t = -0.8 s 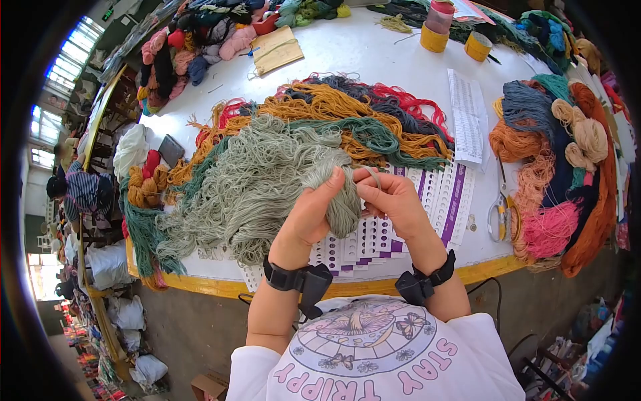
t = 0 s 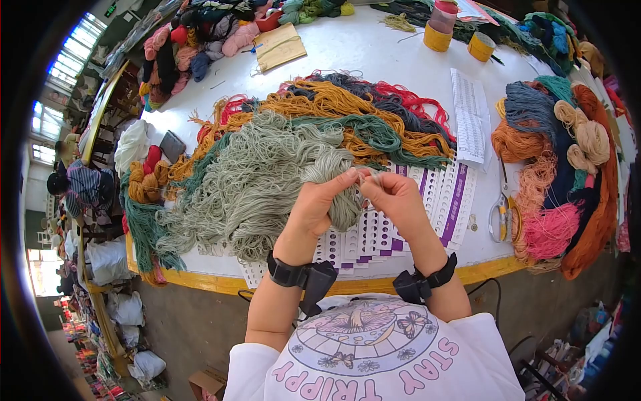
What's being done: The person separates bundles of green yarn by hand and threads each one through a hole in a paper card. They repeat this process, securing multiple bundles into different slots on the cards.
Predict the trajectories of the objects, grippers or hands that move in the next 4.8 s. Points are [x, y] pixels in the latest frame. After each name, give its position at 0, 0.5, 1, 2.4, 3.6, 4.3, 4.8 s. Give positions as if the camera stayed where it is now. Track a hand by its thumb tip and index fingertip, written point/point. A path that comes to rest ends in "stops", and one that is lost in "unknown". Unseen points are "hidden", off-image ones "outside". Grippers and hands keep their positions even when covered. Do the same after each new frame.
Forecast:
left hand: [352, 170]/[361, 171] [344, 166]/[356, 170] [344, 165]/[361, 170] [351, 171]/[359, 173] [343, 166]/[353, 169] [337, 164]/[354, 167] [342, 168]/[351, 169]
right hand: [367, 182]/[360, 185] [364, 181]/[358, 182] [362, 185]/[358, 187] [357, 191]/[356, 190] [377, 174]/[371, 177] [365, 177]/[356, 174] [362, 182]/[358, 180]

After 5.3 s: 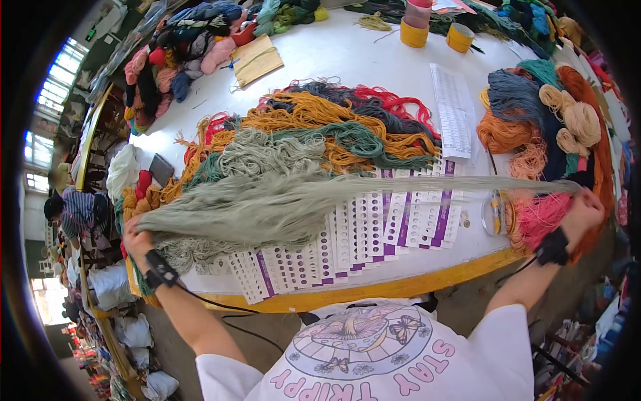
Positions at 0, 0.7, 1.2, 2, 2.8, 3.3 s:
large sage-green yarn hank: [245, 206] [288, 194] [284, 193] [283, 193] [281, 191] [290, 190]
thin sage-green yarn bundle: [471, 184] [478, 203] [479, 204] [477, 205] [473, 206] [471, 201]
left hand: [125, 218]/[124, 223] [409, 182]/[407, 184] [397, 176]/[389, 173] [396, 182]/[395, 189] [377, 179]/[369, 176] [401, 199]/[401, 192]
right hand: [591, 195]/[589, 199] [414, 181]/[403, 177] [414, 172]/[412, 173] [406, 179]/[406, 182] [408, 174]/[406, 178] [402, 181]/[401, 171]

